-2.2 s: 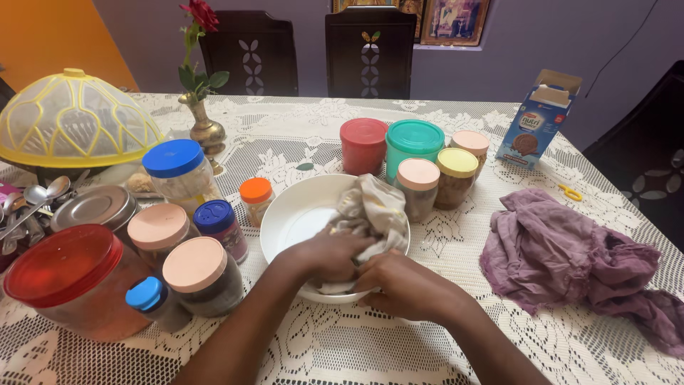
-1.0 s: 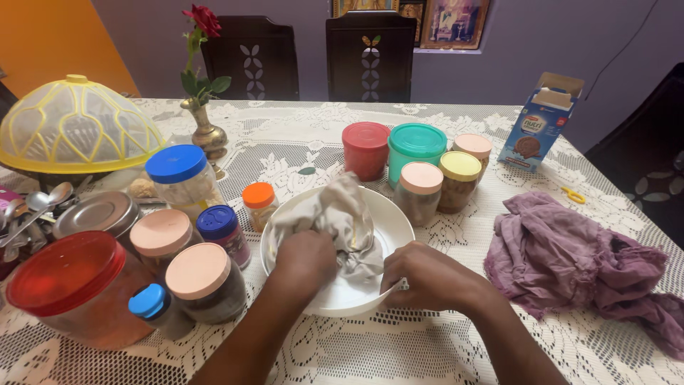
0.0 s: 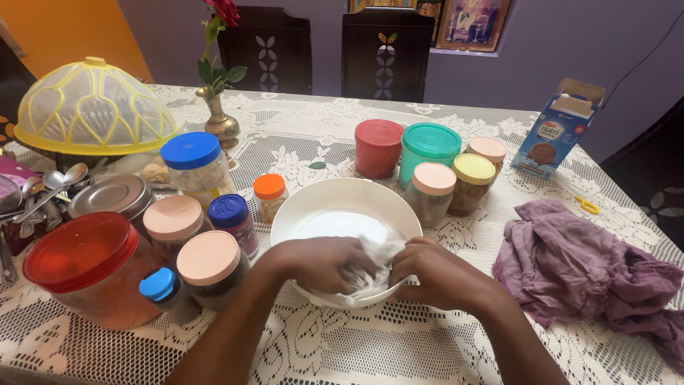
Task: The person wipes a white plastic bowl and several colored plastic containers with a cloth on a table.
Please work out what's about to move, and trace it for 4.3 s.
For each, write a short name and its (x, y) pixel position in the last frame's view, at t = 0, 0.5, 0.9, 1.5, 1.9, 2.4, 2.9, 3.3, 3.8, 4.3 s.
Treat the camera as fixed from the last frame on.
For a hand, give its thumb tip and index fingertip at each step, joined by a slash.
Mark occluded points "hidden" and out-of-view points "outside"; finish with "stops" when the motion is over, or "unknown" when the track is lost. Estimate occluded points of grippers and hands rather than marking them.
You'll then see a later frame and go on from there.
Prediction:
white plastic bowl: (345, 241) (351, 233) (349, 229) (349, 229) (351, 229) (351, 229) (352, 229) (375, 221) (365, 235) (364, 229)
off-white wiping cloth: (369, 267) (374, 251) (369, 287) (364, 283) (364, 281) (367, 286) (373, 287) (395, 279) (378, 287) (383, 283)
left hand: (352, 296)/(377, 277) (353, 266)/(361, 254) (369, 307)/(385, 280) (370, 306)/(371, 282) (358, 307)/(370, 281) (373, 309)/(370, 286) (379, 310)/(375, 288) (397, 309)/(391, 280) (360, 324)/(386, 279) (383, 308)/(396, 278)
right hand: (397, 302)/(390, 291) (398, 291)/(386, 278) (404, 292)/(395, 279) (398, 288)/(385, 276) (401, 287)/(386, 272) (402, 293)/(389, 281) (403, 295)/(393, 283) (431, 287)/(416, 275) (416, 292)/(400, 278) (416, 286)/(395, 270)

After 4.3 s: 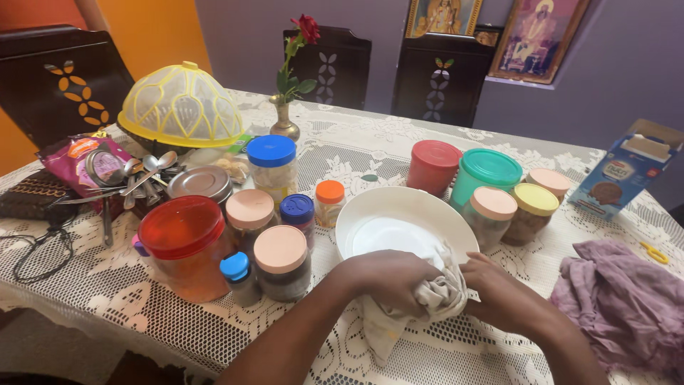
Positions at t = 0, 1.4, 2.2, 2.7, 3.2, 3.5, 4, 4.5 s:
white plastic bowl: (406, 245) (396, 237) (391, 243) (397, 241) (398, 236) (394, 234) (388, 229) (390, 229)
off-white wiping cloth: (422, 299) (403, 291) (371, 294) (372, 293) (377, 287) (378, 285) (377, 284) (363, 267)
left hand: (421, 324)/(434, 297) (368, 259)/(334, 235) (328, 225)/(323, 210) (326, 234)/(324, 235) (344, 251)/(322, 229) (345, 246)/(324, 232) (334, 234)/(320, 224) (325, 242)/(313, 222)
right hand: (454, 308)/(433, 289) (422, 313)/(411, 280) (375, 312)/(376, 288) (375, 310)/(379, 287) (383, 306)/(384, 280) (379, 299)/(385, 274) (372, 285)/(380, 267) (344, 290)/(362, 272)

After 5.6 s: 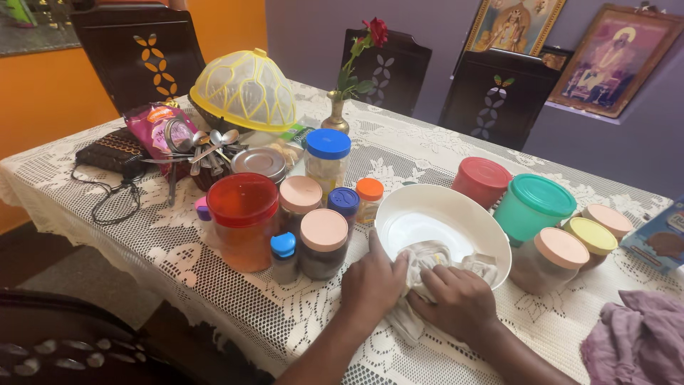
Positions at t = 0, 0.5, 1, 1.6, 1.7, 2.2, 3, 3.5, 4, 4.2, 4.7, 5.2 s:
white plastic bowl: (441, 240) (434, 220) (437, 223) (437, 221) (435, 221) (432, 222) (428, 215) (439, 218) (426, 211) (433, 209) (430, 211) (436, 215)
off-white wiping cloth: (425, 276) (417, 263) (409, 261) (411, 260) (409, 260) (413, 282) (410, 253) (411, 250) (404, 245) (414, 241) (407, 247) (406, 247)
left hand: (405, 255)/(368, 231) (383, 237)/(366, 229) (373, 204)/(370, 209) (372, 212)/(369, 217) (368, 208)/(365, 213) (446, 226)/(430, 240) (380, 226)/(360, 222) (383, 181)/(382, 184) (373, 203)/(369, 205) (391, 222)/(380, 233) (376, 219)/(362, 215) (374, 195)/(370, 194)
right hand: (410, 296)/(425, 280) (402, 278)/(427, 272) (401, 277)/(427, 273) (403, 276)/(427, 271) (403, 277)/(427, 272) (408, 277)/(423, 264) (409, 269)/(428, 264) (400, 261)/(417, 258) (401, 261)/(416, 254) (401, 259)/(412, 248) (410, 261)/(410, 234) (404, 268)/(415, 256)

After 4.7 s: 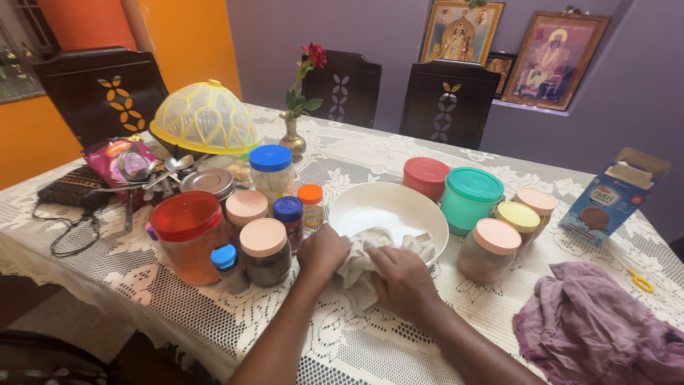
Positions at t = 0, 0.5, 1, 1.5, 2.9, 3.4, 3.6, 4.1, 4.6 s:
white plastic bowl: (388, 227) (396, 229) (385, 237) (394, 232) (381, 238) (384, 240) (377, 240) stops
off-white wiping cloth: (367, 262) (366, 263) (369, 275) (374, 262) (389, 279) (378, 283) stops
left hand: (342, 239)/(330, 237) (341, 217)/(338, 216) (331, 211)/(332, 210) (355, 250)/(331, 242) (388, 296)/(376, 283) (376, 301)/(364, 283) (376, 297)/(363, 281) (372, 297)/(362, 279) (379, 297)/(371, 280)
right hand: (371, 275)/(368, 250) (366, 283)/(375, 270) (382, 294)/(379, 282) (363, 289)/(372, 274) (423, 250)/(420, 251) (405, 260)/(408, 278) (411, 255)/(408, 269) (416, 252)/(421, 272) (392, 266)/(394, 269)

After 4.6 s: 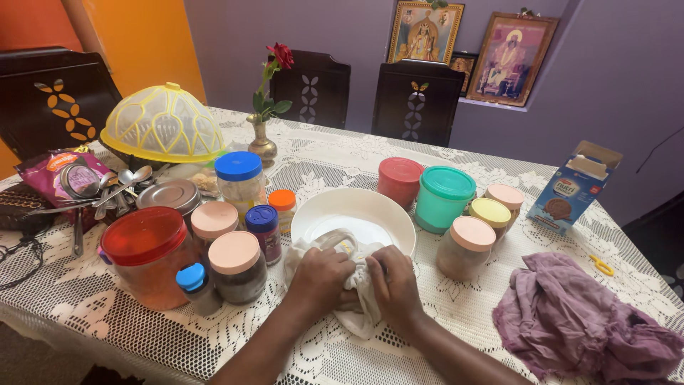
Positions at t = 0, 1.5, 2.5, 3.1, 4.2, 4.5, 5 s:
off-white wiping cloth: (353, 276) (368, 274) (365, 273) (345, 275) (375, 282) (362, 283) (361, 279)
left hand: (358, 293)/(349, 277) (341, 271)/(341, 256) (323, 253)/(303, 251) (301, 216)/(302, 214) (356, 304)/(353, 290) (341, 296)/(342, 276) (341, 293)/(339, 274)
right hand: (369, 261)/(371, 264) (409, 263)/(414, 246) (377, 296)/(373, 280) (356, 298)/(356, 286) (417, 277)/(419, 231) (408, 277)/(408, 252) (408, 279)/(413, 269)

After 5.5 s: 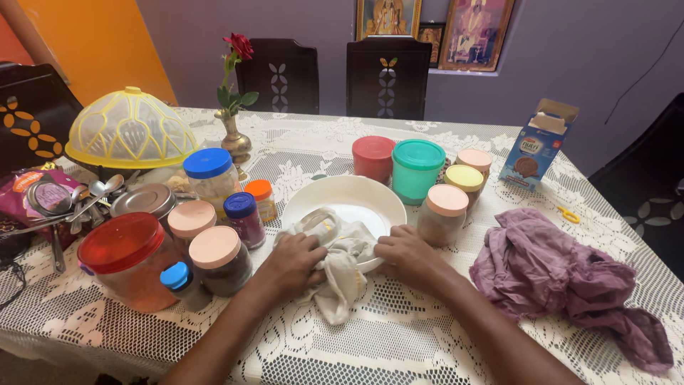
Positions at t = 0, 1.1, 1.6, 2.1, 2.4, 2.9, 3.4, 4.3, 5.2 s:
left hand: (324, 277)/(322, 259) (327, 274)/(323, 259) (327, 270)/(324, 257) (326, 269)/(325, 255) (336, 271)/(333, 258) (338, 278)/(337, 261) (332, 279)/(334, 261) (335, 281)/(333, 265) (328, 284)/(326, 271)
right hand: (379, 274)/(383, 263) (382, 265)/(381, 248) (372, 272)/(368, 248) (380, 265)/(384, 255) (372, 281)/(363, 253) (366, 278)/(366, 272) (377, 272)/(379, 267) (373, 286)/(364, 267) (388, 272)/(388, 262)

